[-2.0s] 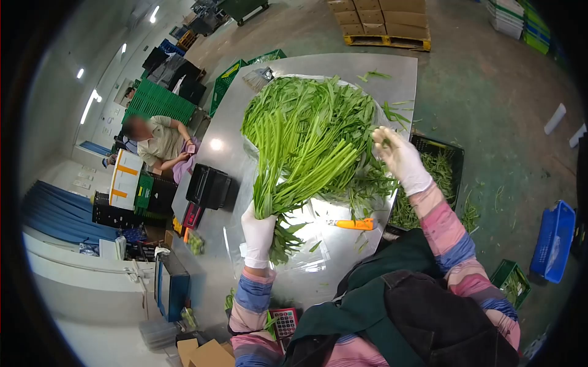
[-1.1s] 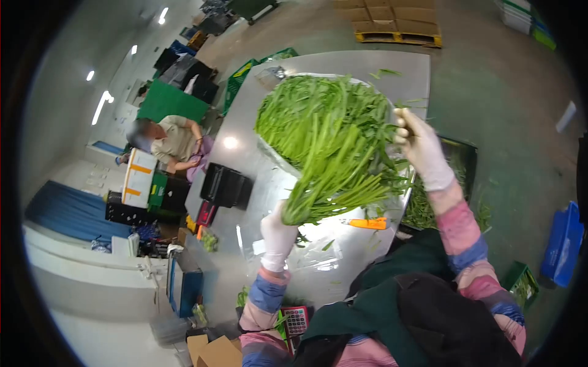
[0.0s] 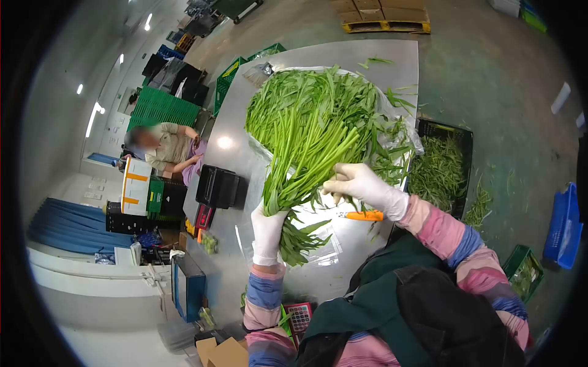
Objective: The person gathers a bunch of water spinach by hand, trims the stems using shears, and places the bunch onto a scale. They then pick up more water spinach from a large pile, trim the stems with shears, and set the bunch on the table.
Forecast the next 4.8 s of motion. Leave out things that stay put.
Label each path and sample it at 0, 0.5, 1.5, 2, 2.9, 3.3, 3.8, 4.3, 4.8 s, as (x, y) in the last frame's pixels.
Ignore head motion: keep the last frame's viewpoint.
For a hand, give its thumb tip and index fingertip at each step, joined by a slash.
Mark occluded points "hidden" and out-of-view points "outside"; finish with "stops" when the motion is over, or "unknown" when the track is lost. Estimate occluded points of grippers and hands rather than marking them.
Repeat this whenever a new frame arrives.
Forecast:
bunch of water spinach: (289, 188) (299, 200) (300, 203) (313, 205) (321, 208) (314, 206) (321, 208) (301, 208) (308, 207)
left hand: (287, 205)/(285, 195) (296, 220)/(298, 215) (303, 221)/(304, 221) (313, 228)/(314, 225) (321, 236)/(320, 228) (314, 236)/(312, 228) (321, 235)/(320, 226) (305, 235)/(304, 226) (310, 234)/(309, 224)
right hand: (327, 186)/(323, 181) (369, 132)/(360, 134) (383, 152)/(377, 158) (371, 142)/(363, 144) (349, 167)/(345, 174) (400, 128)/(394, 129) (349, 182)/(340, 176) (387, 151)/(380, 155) (349, 174)/(344, 176)

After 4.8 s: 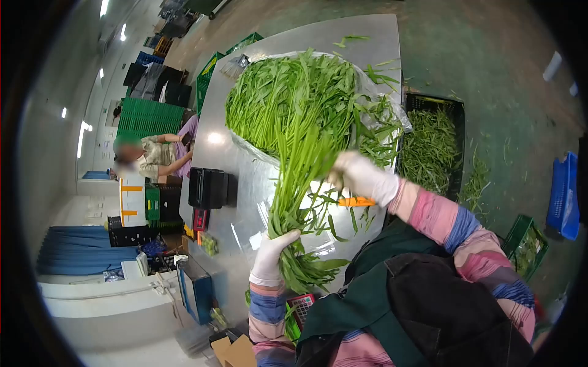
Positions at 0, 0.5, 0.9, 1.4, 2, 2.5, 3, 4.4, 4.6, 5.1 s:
bunch of water spinach: (290, 204) (276, 202) (272, 208) (281, 202) (283, 205) (300, 190) (287, 194) (311, 197) (311, 197) (306, 197)
left hand: (295, 233)/(294, 222) (282, 223)/(287, 221) (277, 229)/(280, 236) (288, 222)/(291, 229) (294, 230)/(301, 230) (312, 213)/(309, 204) (299, 217)/(300, 213) (314, 227)/(313, 219) (309, 227)/(305, 217) (301, 230)/(297, 218)
right hand: (330, 164)/(325, 166) (315, 205)/(308, 216) (379, 111)/(374, 111) (337, 179)/(329, 191) (429, 87)/(418, 89) (322, 189)/(326, 188) (338, 182)/(334, 186) (333, 165)/(329, 152) (327, 199)/(326, 181) (355, 142)/(357, 137)

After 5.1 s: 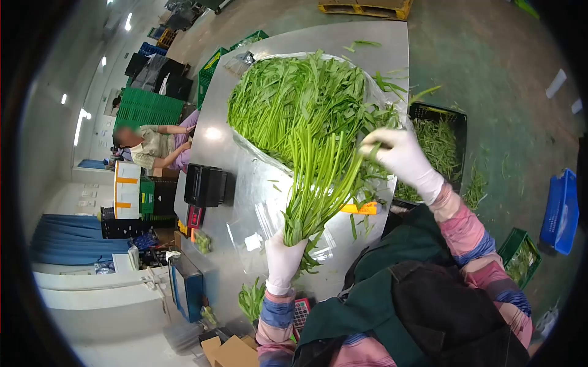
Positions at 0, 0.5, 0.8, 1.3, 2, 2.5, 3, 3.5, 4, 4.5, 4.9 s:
bunch of water spinach: (311, 204) (317, 203) (318, 204) (298, 196) (289, 200) (296, 199) (305, 192) (307, 196) (309, 217) (304, 208) (291, 214)
left hand: (304, 236)/(300, 224) (309, 240)/(302, 221) (307, 241)/(302, 224) (294, 231)/(291, 219) (293, 228)/(283, 212) (295, 228)/(288, 213) (305, 227)/(296, 212) (308, 231)/(305, 218) (299, 249)/(296, 236) (298, 246)/(296, 234) (288, 246)/(287, 234)
right hand: (366, 151)/(367, 147) (343, 181)/(343, 188) (355, 170)/(351, 179) (362, 172)/(359, 170) (311, 192)/(312, 184) (319, 186)/(318, 188) (307, 221)/(301, 212) (312, 225)/(310, 219) (375, 161)/(376, 153) (381, 162)/(384, 157) (353, 166)/(348, 175)

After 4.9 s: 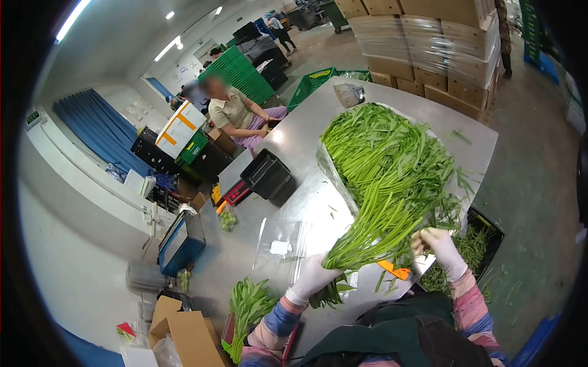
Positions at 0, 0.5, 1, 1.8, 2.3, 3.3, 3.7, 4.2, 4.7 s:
bunch of water spinach: (360, 243) (327, 233) (342, 242) (356, 242) (362, 251) (367, 250) (367, 250) (375, 253) (380, 260)
left hand: (343, 268)/(346, 257) (330, 253)/(331, 245) (346, 256)/(347, 250) (358, 264)/(358, 258) (353, 275)/(354, 266) (352, 270)/(354, 259) (351, 271)/(353, 258) (354, 271)/(356, 258) (353, 273)/(353, 264)
right hand: (425, 231)/(417, 236) (432, 222)/(418, 224) (359, 250)/(354, 252) (389, 233)/(388, 231) (461, 204)/(469, 192) (398, 256)/(398, 249) (392, 264)/(390, 258) (415, 238)/(416, 229) (390, 257)/(388, 252)

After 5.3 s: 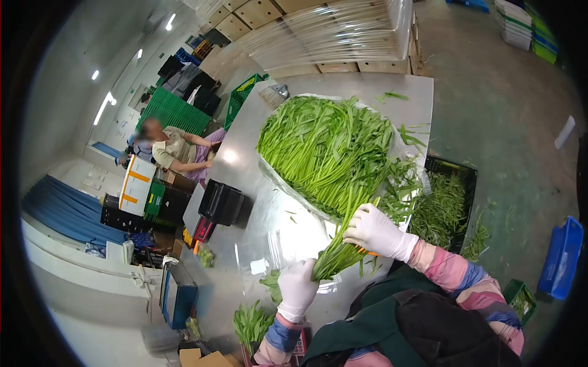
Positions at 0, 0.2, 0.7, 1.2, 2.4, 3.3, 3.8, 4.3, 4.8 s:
bunch of water spinach: (342, 250) (345, 249) (343, 246) (342, 259) (373, 173) (352, 201) (349, 188) (232, 176) (328, 168)
left hand: (315, 273)/(316, 263) (318, 273)/(319, 264) (312, 272)/(309, 265) (317, 280)/(315, 268) (298, 246)/(266, 217) (353, 248)/(357, 240) (339, 241)/(346, 242) (263, 213)/(272, 209) (314, 214)/(319, 211)
right hand: (347, 243)/(348, 237) (353, 238)/(352, 232) (416, 179)/(416, 177) (350, 247)/(342, 219) (361, 216)/(359, 218) (361, 235)/(356, 239) (364, 231)/(363, 234) (441, 144)/(425, 150) (368, 191)/(360, 199)

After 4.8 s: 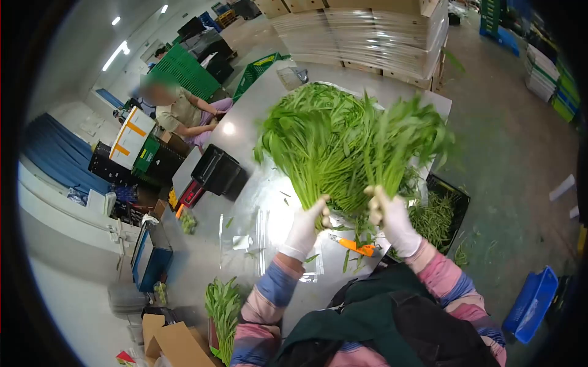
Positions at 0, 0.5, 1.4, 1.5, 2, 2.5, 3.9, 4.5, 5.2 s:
bunch of water spinach: (345, 156) (352, 183) (350, 188) (344, 181) (349, 175) (350, 175) (354, 182) (360, 180) (353, 185)
left hand: (321, 199)/(325, 197) (342, 230)/(347, 223) (360, 235)/(364, 227) (359, 233)/(361, 225) (359, 238)/(358, 238) (353, 237)/(353, 238) (358, 234)/(359, 237) (353, 236)/(350, 231) (354, 236)/(354, 238)
right hand: (379, 187)/(369, 193) (348, 223)/(346, 223) (360, 222)/(363, 234) (370, 213)/(368, 211) (364, 188)/(367, 171) (363, 191)/(369, 186) (388, 185)/(389, 187) (359, 209)/(362, 198) (355, 216)/(358, 213)

